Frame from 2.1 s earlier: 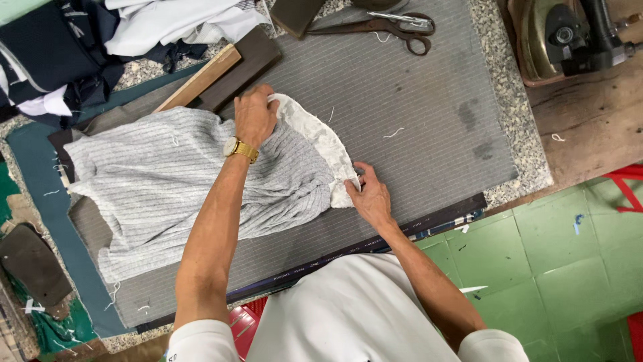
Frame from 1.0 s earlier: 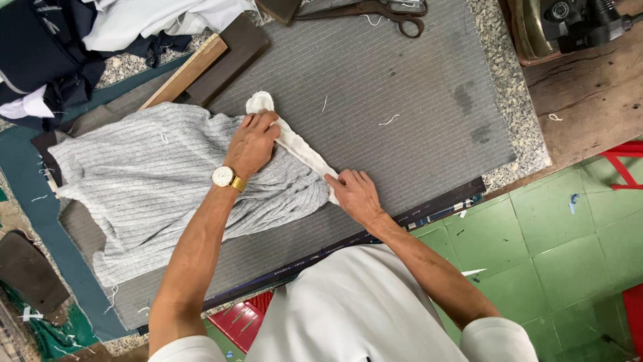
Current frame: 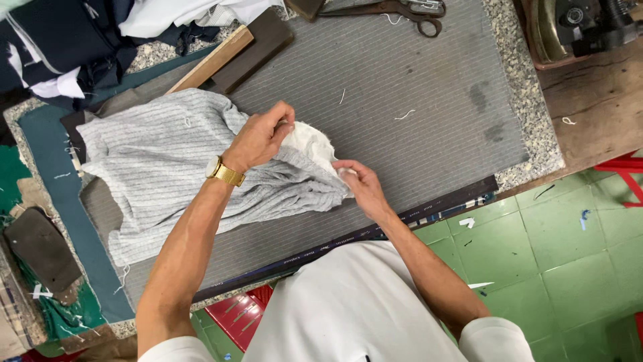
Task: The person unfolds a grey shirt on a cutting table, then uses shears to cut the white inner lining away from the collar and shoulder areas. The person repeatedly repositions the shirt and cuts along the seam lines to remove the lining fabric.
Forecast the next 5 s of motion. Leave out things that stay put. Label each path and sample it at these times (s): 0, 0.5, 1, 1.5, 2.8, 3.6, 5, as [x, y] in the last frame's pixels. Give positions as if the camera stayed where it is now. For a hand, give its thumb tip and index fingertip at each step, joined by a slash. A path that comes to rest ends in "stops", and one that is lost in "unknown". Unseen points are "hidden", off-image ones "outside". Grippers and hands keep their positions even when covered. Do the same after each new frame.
grey ribbed shirt with white lining: [196, 169] [190, 171] [192, 171] [199, 168] [215, 167] [221, 158] [217, 162]
large dark metal shears: [388, 8] [388, 8] [388, 8] [388, 8] [388, 8] [388, 8] [391, 143]
left hand: [286, 129]/[290, 122] [287, 151]/[292, 150] [286, 153]/[290, 149] [288, 153]/[292, 145] [316, 97]/[324, 103] [344, 127]/[341, 101] [367, 176]/[353, 155]
right hand: [346, 178]/[334, 165] [345, 173]/[331, 164] [333, 174]/[335, 169] [342, 172]/[341, 162] [360, 168]/[366, 146] [389, 120]/[388, 111] [402, 155]/[394, 147]

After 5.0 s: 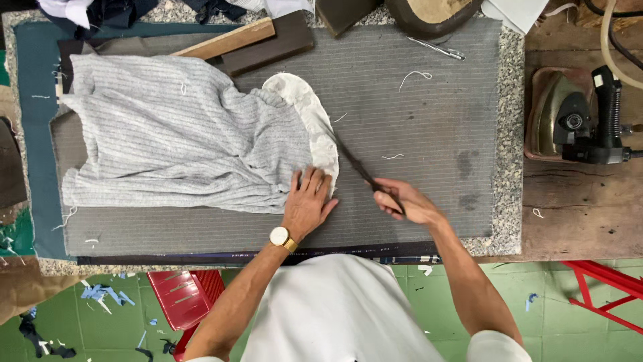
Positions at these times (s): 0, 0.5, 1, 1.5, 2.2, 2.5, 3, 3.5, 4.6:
large dark metal shears: [369, 178] [359, 181] [364, 229] [347, 212] [344, 216] [342, 216] [340, 216] [337, 214] [334, 194]
left hand: [338, 201]/[331, 176] [334, 207]/[330, 189] [331, 200]/[327, 197] stops
right hand: [374, 194]/[371, 182] [362, 205]/[359, 201] [371, 257]/[366, 248] [346, 240]/[353, 227] [343, 243]/[347, 235] [340, 243]/[345, 234] [338, 243]/[342, 234] [334, 241]/[339, 233] [329, 222]/[333, 216]

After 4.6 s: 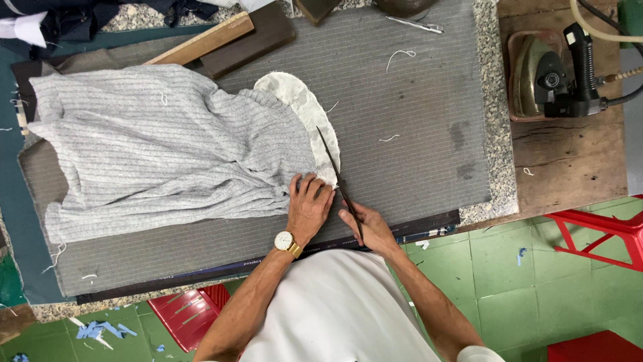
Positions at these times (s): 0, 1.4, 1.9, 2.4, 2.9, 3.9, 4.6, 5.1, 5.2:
grey ribbed shirt with white lining: [184, 150] [182, 150] [183, 150] [180, 152] [184, 165] [166, 166] [161, 146] [178, 160] [180, 157]
large dark metal shears: [342, 185] [336, 154] [338, 153] [387, 153] [413, 128] stops
left hand: [334, 192]/[330, 188] [332, 194]/[329, 192] [332, 194]/[328, 192] [332, 211]/[328, 211] [297, 158]/[295, 156] [297, 144]/[304, 140] [219, 158]/[216, 154] [301, 130]/[292, 128] [310, 125]/[299, 121]
right hand: [341, 213]/[342, 207] [337, 179]/[341, 176] [339, 179]/[343, 173] [388, 180]/[392, 176] [416, 167]/[426, 140] [335, 138]/[322, 139] [254, 207]/[258, 204] [308, 179]/[308, 199] [320, 180]/[316, 195]

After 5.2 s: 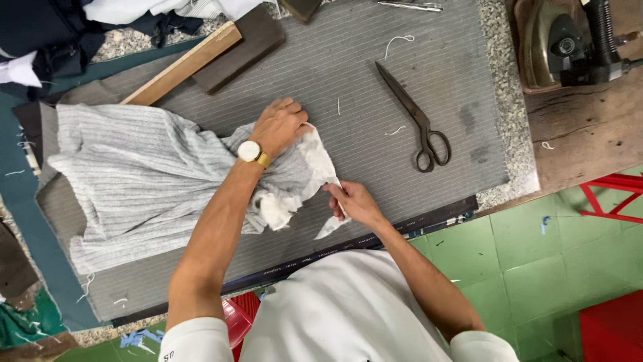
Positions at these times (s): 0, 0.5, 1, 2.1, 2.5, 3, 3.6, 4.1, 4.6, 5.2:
grey ribbed shirt with white lining: [186, 179] [181, 176] [181, 176] [182, 181] [181, 183] [175, 187] [171, 187] [168, 187] stops
large dark metal shears: [419, 119] [419, 119] [419, 119] [419, 119] [419, 117] [356, 235] [316, 225] [315, 219] [318, 205] [321, 200]
left hand: [311, 126]/[300, 124] [306, 152]/[299, 144] [299, 183]/[300, 135] [306, 200]/[296, 185] [298, 201]/[294, 190] [301, 198]/[294, 199] stops
right hand: [328, 183]/[326, 198] [328, 150]/[319, 143] [324, 154]/[318, 133] [379, 166]/[382, 145] [424, 156]/[428, 133] [367, 257]/[357, 253] [313, 250]/[318, 237] [311, 241]/[320, 228] [317, 229]/[324, 220] [322, 224]/[328, 215]

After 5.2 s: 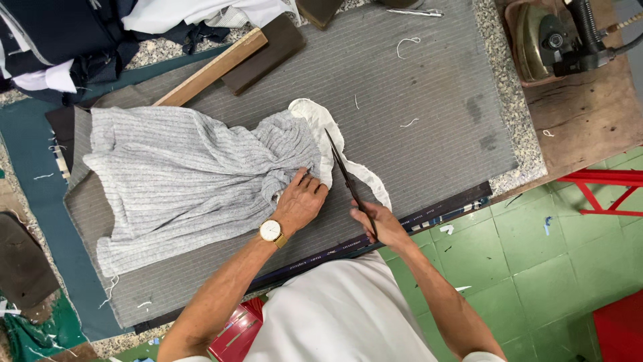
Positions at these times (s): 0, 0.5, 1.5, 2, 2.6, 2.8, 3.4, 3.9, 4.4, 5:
grey ribbed shirt with white lining: [199, 180] [198, 180] [199, 180] [197, 180] [212, 182] [220, 180] [212, 182] [215, 179] stops
large dark metal shears: [351, 185] [348, 173] [348, 158] [391, 156] [423, 87] [429, 93] stops
left hand: [325, 193]/[320, 192] [324, 192]/[320, 192] [324, 194]/[319, 195] [326, 198]/[322, 199] [347, 211]/[335, 216] [319, 154]/[299, 139] [295, 145]/[293, 143] [311, 167]/[310, 168] [315, 150]/[303, 145] [316, 140]/[311, 138]
right hand: [350, 212]/[352, 206] [349, 197]/[352, 197] [350, 183]/[353, 183] [397, 181]/[400, 182] [428, 126]/[435, 105] [412, 133]/[412, 108] [359, 145]/[359, 138] [361, 160]/[357, 147] [336, 189]/[327, 173] [331, 203]/[333, 200]

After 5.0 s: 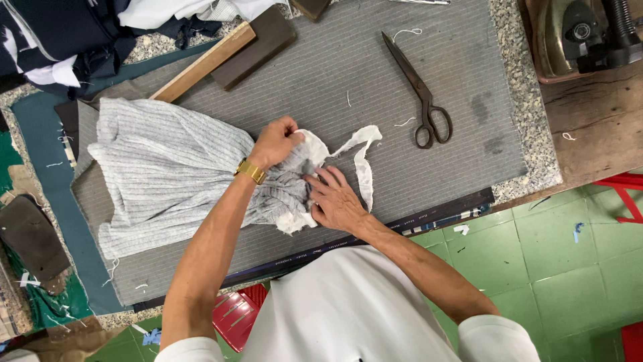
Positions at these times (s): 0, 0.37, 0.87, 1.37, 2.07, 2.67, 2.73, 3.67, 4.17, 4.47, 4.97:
grey ribbed shirt with white lining: [199, 173] [198, 174] [196, 174] [196, 172] [192, 172] [186, 172] [187, 172] [183, 173] stops
large dark metal shears: [422, 93] [422, 93] [422, 93] [422, 93] [422, 93] [422, 93] [422, 93] [396, 177] [353, 221] [339, 211] [334, 209]
left hand: [302, 137]/[298, 135] [300, 136]/[293, 133] [299, 139]/[291, 133] [285, 181]/[286, 173] [295, 178]/[297, 166] [295, 181]/[304, 170] [297, 181]/[304, 172] [328, 210]/[311, 191] [316, 199]/[310, 195] stops
right hand: [311, 203]/[314, 200] [305, 207]/[312, 203] [309, 192]/[310, 183] [313, 166]/[306, 150] [342, 153]/[340, 143] [334, 173]/[325, 162] [344, 162]/[335, 149] [407, 206]/[403, 187] [371, 248]/[363, 237] [347, 241]/[351, 229] [338, 237]/[347, 226]

